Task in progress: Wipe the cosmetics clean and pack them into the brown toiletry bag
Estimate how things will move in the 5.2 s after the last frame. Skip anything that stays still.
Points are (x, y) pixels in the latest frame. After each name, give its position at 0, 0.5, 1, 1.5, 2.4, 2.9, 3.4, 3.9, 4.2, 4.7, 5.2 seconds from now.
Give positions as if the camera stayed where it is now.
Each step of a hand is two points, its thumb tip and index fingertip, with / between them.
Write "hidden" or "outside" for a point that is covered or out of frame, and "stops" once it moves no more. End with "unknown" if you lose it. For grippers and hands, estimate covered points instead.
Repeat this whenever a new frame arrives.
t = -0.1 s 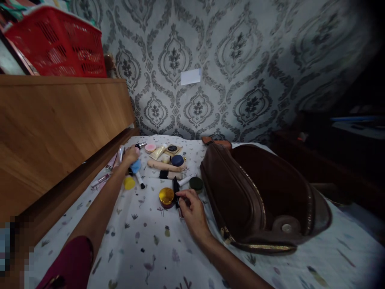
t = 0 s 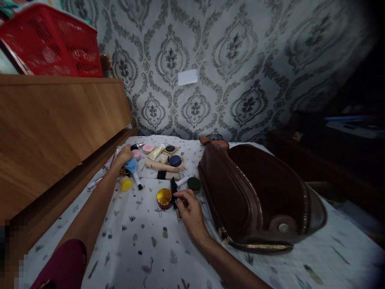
blue cleaning cloth: (131, 165) (132, 178) (134, 181) (132, 188) hidden hidden hidden (175, 203) (163, 196) (141, 181) (147, 188)
pink round jar: (136, 155) (141, 165) (148, 171) (151, 180) (149, 185) (149, 185) (149, 185) (149, 185) (149, 185) (149, 185) (154, 198)
red jar with gold lid: (164, 198) (164, 198) (164, 198) (164, 198) (163, 187) (162, 182) (163, 186) stops
dark green round jar: (194, 185) (194, 185) (194, 185) (194, 185) (193, 184) (191, 184) (194, 182) (185, 190) (182, 194) (176, 187) (177, 190)
black cosmetic tube: (174, 191) (174, 191) (174, 191) (174, 191) (174, 191) (180, 198) (173, 177) (164, 175) stops
left hand: (138, 152)/(136, 148) (144, 174)/(140, 158) (149, 177)/(149, 166) (150, 185)/(149, 175) (170, 203)/(176, 192) (176, 202)/(180, 199) (173, 173)/(173, 168) (176, 213)/(180, 193) (159, 201)/(163, 196) (141, 184)/(140, 186) unknown
right hand: (179, 199)/(173, 196) (179, 199)/(173, 196) (179, 200)/(173, 198) (179, 200)/(172, 198) (187, 196)/(182, 181) (185, 200)/(180, 187) (189, 197)/(182, 179) (183, 197)/(185, 178) (178, 202)/(180, 182) (172, 194)/(175, 178) (176, 197)/(176, 182)

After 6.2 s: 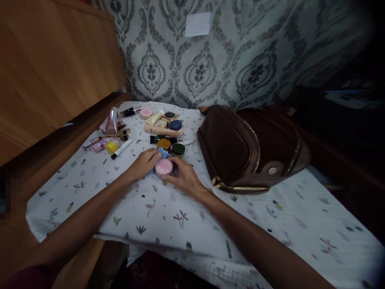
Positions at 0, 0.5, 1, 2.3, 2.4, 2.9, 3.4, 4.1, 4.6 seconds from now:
blue cleaning cloth: (161, 155) (160, 156) (161, 159) (159, 160) (161, 164) (159, 158) (163, 160) (176, 165) (161, 158)
pink round jar: (164, 168) (168, 165) (168, 166) (169, 164) (169, 166) (171, 162) (170, 164) (170, 163) (170, 161)
left hand: (164, 151)/(160, 161) (167, 161)/(159, 164) (170, 178)/(166, 160) (170, 172)/(165, 155) (170, 174)/(171, 155) (169, 168)/(165, 155) (173, 170)/(167, 155) (173, 178)/(182, 176) (174, 172)/(170, 148)
right hand: (161, 176)/(164, 161) (164, 171)/(168, 161) (164, 174)/(167, 157) (169, 174)/(171, 160) (169, 174)/(170, 160) (169, 173)/(173, 157) (168, 175)/(170, 157) (170, 174)/(169, 155) (170, 166)/(170, 156)

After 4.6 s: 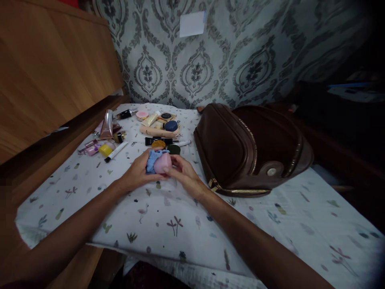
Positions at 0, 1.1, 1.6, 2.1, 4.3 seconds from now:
blue cleaning cloth: (153, 161) (151, 169) (147, 178) (192, 161) (245, 171)
pink round jar: (162, 164) (162, 165) (161, 159) (231, 129) hidden
left hand: (166, 176)/(163, 150) (159, 156)/(161, 154) (157, 146)/(161, 165) (217, 110)/(205, 139) (255, 174)/(258, 157)
right hand: (162, 169)/(163, 158) (160, 170)/(163, 159) (161, 173)/(160, 150) (223, 149)/(231, 105) unknown

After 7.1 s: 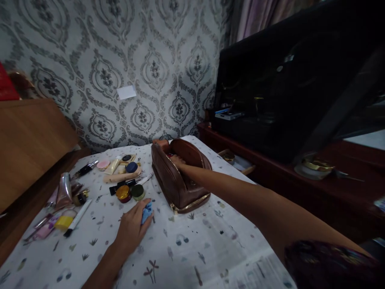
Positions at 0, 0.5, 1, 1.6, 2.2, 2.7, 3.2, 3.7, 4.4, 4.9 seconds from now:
blue cleaning cloth: (146, 213) (146, 211) (122, 192) (114, 203) (120, 207) (120, 215) (124, 207) (125, 207) (119, 216) (118, 220)
red jar with gold lid: (123, 193) (123, 193) (127, 195) (126, 203) (128, 209) (131, 205) (131, 207) (132, 207) (126, 203) (127, 204)
left hand: (151, 212)/(152, 201) (150, 212)/(152, 201) (125, 189)/(124, 182) (121, 192)/(121, 197) (126, 200)/(130, 195) (123, 199)/(128, 198) (135, 211)/(130, 203) (137, 212)/(128, 199) (126, 203)/(132, 202) (123, 200)/(131, 201)

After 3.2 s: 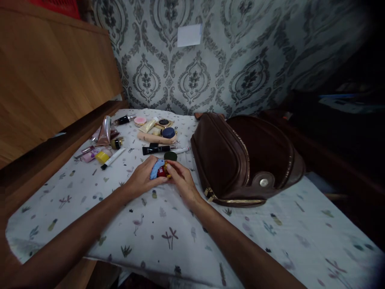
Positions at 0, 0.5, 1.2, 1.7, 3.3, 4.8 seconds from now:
blue cleaning cloth: (156, 168) (157, 168) (151, 174) (149, 177) (180, 159) (238, 191)
red jar with gold lid: (164, 171) (166, 172) (162, 165) (162, 166) (208, 139) (235, 160)
left hand: (167, 176)/(163, 166) (169, 179)/(162, 162) (163, 165)/(164, 166) (159, 161)/(163, 164) (184, 119)/(180, 130) (218, 189)/(258, 187)
right hand: (166, 164)/(163, 161) (169, 160)/(166, 166) (165, 166)/(166, 156) (157, 176)/(164, 155) (212, 152)/(219, 115) (232, 169)/(228, 161)

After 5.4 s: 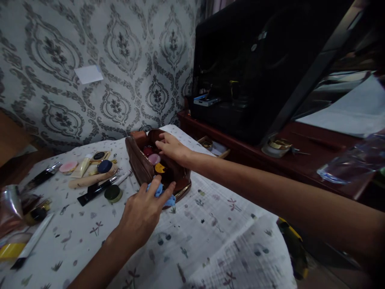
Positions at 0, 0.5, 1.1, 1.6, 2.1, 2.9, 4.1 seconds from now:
blue cleaning cloth: (162, 193) (163, 197) (35, 210) (14, 239) (61, 230) (99, 227) (100, 233)
small yellow bottle: (12, 250) (12, 250) hidden hidden (73, 217) (110, 220) (106, 216)
left hand: (153, 199)/(173, 183) (153, 201)/(170, 183) (33, 220)/(37, 206) (21, 234)/(13, 236) (59, 210)/(69, 205) (94, 209)/(105, 216) (97, 211)/(106, 212)

